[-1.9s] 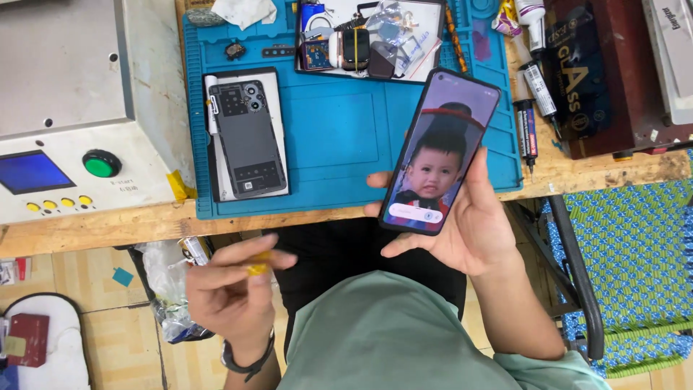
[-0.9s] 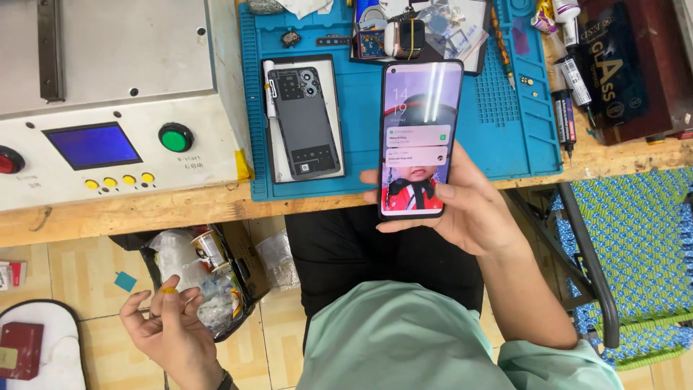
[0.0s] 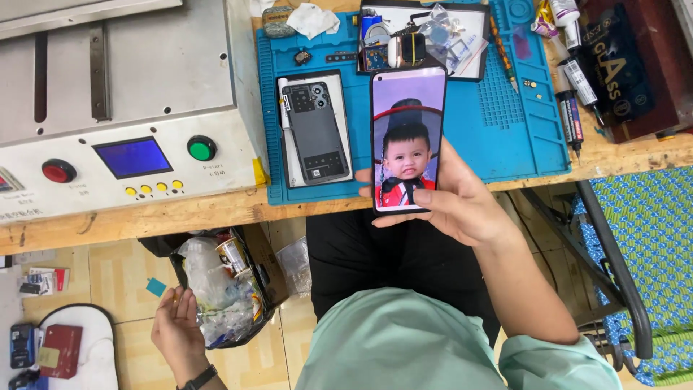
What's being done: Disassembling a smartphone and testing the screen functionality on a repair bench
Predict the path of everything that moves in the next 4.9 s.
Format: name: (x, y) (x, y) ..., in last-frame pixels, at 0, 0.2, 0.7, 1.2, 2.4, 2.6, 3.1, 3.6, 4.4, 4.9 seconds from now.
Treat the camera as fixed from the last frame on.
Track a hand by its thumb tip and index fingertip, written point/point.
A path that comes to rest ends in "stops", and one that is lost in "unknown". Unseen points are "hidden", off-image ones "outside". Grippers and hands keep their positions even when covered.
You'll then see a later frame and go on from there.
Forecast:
black smartphone with lit screen: (407, 141) (419, 138) (446, 76) (434, 72) (427, 70) (431, 71) (427, 73) (423, 76) (424, 77) (429, 54)
left hand: (171, 299)/(174, 291) (176, 305)/(173, 303) (192, 287)/(188, 285) (207, 285)/(206, 284) (215, 286)/(209, 282) (213, 289)/(207, 285) (208, 287)/(209, 285) (212, 286)/(208, 285) (190, 294)/(196, 299) (294, 280)/(303, 260)
right hand: (415, 194)/(397, 136) (423, 201)/(405, 134) (471, 110)/(431, 70) (449, 82)/(425, 66) (446, 79)/(416, 62) (429, 96)/(418, 69) (441, 89)/(417, 69) (424, 109)/(412, 73) (428, 117)/(413, 74) (426, 137)/(417, 52)

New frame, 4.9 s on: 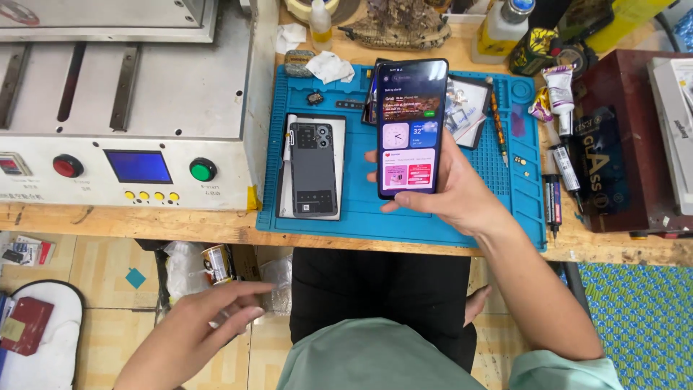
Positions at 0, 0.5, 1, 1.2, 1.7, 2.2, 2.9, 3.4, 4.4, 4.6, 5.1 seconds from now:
black smartphone with lit screen: (410, 130) (436, 59) (414, 75) (421, 84) (421, 84) (424, 89) (428, 92) (427, 95) (422, 87) (422, 89) (430, 97)
left hand: (255, 308)/(270, 289) (442, 182)/(404, 35) (417, 145)/(381, 63) (414, 151)/(386, 72) (416, 153)/(388, 75) (418, 154)/(396, 79) (418, 160)/(397, 82) (417, 161)/(395, 83) (416, 153)/(386, 73) (412, 155)/(387, 74) (422, 163)/(398, 79)
right hand: (397, 202)/(402, 125) (432, 109)/(428, 53) (420, 101)/(416, 61) (414, 103)/(427, 54) (425, 96)/(428, 53) (398, 105)/(431, 60) (432, 86)/(444, 41) (442, 83)/(444, 56) (400, 132)/(441, 40) (393, 139)/(453, 37) (472, 66)/(456, 68)

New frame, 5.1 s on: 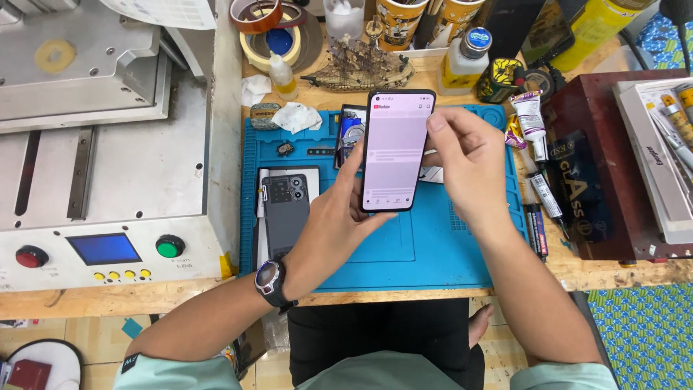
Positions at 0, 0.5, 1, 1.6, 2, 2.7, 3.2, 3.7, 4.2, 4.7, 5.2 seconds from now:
black smartphone with lit screen: (395, 151) (400, 155) (399, 155) (389, 147) (381, 140) (382, 140) (382, 139) (395, 149) (403, 161) (397, 156) (394, 152)
left hand: (395, 217)/(360, 135) (396, 219)/(366, 139) (395, 219)/(362, 138) (396, 213)/(350, 133) (392, 208)/(344, 129) (392, 208)/(344, 126) (393, 210)/(344, 127) (396, 216)/(359, 134) (396, 223)/(374, 146) (397, 220)/(359, 138) (396, 218)/(354, 138)
right hand: (432, 119)/(418, 119) (440, 110)/(428, 133) (443, 112)/(427, 128) (410, 138)/(409, 110) (377, 174)/(399, 100) (396, 161)/(400, 98) (396, 174)/(399, 99) (426, 127)/(423, 124) (425, 123)/(432, 145) (432, 121)/(420, 136) (425, 127)/(414, 122)

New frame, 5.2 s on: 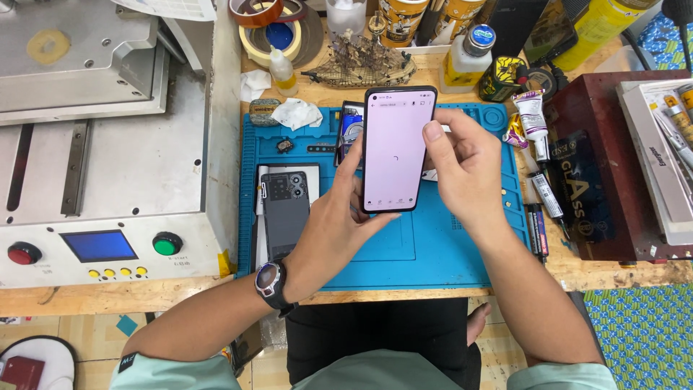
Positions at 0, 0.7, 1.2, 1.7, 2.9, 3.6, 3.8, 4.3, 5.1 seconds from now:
right hand: (430, 125)/(417, 120) (426, 127)/(415, 118) (395, 161)/(401, 108) (401, 151)/(406, 110) (416, 136)/(413, 113) (422, 128)/(414, 120) (417, 132)/(413, 120) (414, 134)/(414, 121) (446, 120)/(386, 119)

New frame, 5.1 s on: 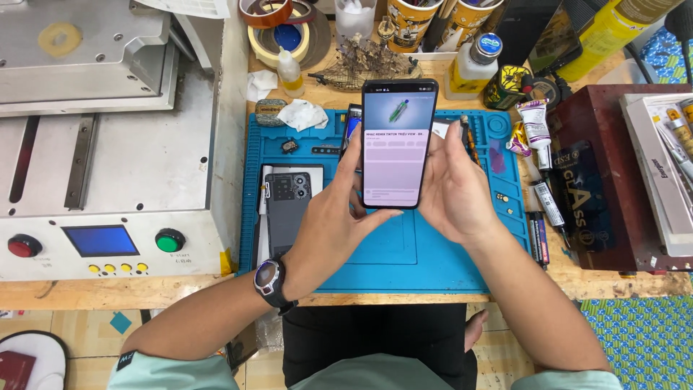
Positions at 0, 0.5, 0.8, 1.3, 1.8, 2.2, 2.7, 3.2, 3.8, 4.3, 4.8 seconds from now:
black smartphone with lit screen: (396, 144) (402, 150) (412, 153) (422, 149) (427, 152) (464, 130) (473, 133) (423, 214) (424, 253) (421, 247) (419, 183)
left hand: (399, 214)/(354, 127) (402, 222)/(357, 126) (407, 229)/(367, 130) (409, 231)/(366, 129) (396, 208)/(374, 189) (282, 156)/(263, 143) outside (421, 261)/(414, 266) (410, 332)/(426, 333) (361, 229)/(350, 181) (355, 151)/(380, 131)
right hand: (452, 125)/(392, 123) (442, 131)/(391, 125) (457, 132)/(392, 127) (472, 123)/(393, 126) (477, 118)/(399, 107) (517, 108)/(441, 91) (527, 109)/(453, 96) (474, 182)/(395, 178) (471, 227)/(393, 211) (465, 219)/(395, 212) (461, 149)/(389, 157)

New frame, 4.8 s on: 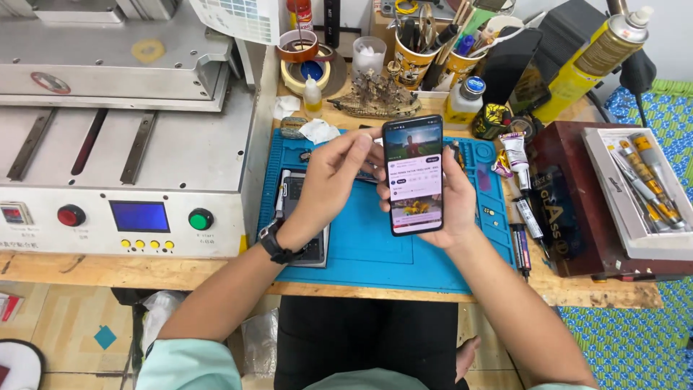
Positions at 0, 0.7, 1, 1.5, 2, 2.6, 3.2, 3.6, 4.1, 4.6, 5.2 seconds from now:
black smartphone with lit screen: (415, 175) (406, 187) (383, 195) (388, 189) (400, 183) (406, 181) (407, 177) (413, 183) stops
left hand: (367, 139)/(386, 129) (376, 159)/(379, 135) (385, 168)/(376, 138) (366, 152)/(365, 129) (368, 155)/(367, 129) (371, 158)/(371, 129) (367, 156)/(373, 129) stops
right hand: (448, 148)/(391, 154) (439, 164)/(392, 149) (415, 180)/(380, 165) (418, 165)/(377, 156) (431, 161)/(393, 154) (437, 160)/(401, 150) (443, 150)/(400, 141) (444, 156)/(392, 157) (443, 157)/(392, 149) (445, 159)/(406, 131) (445, 159)/(390, 154)

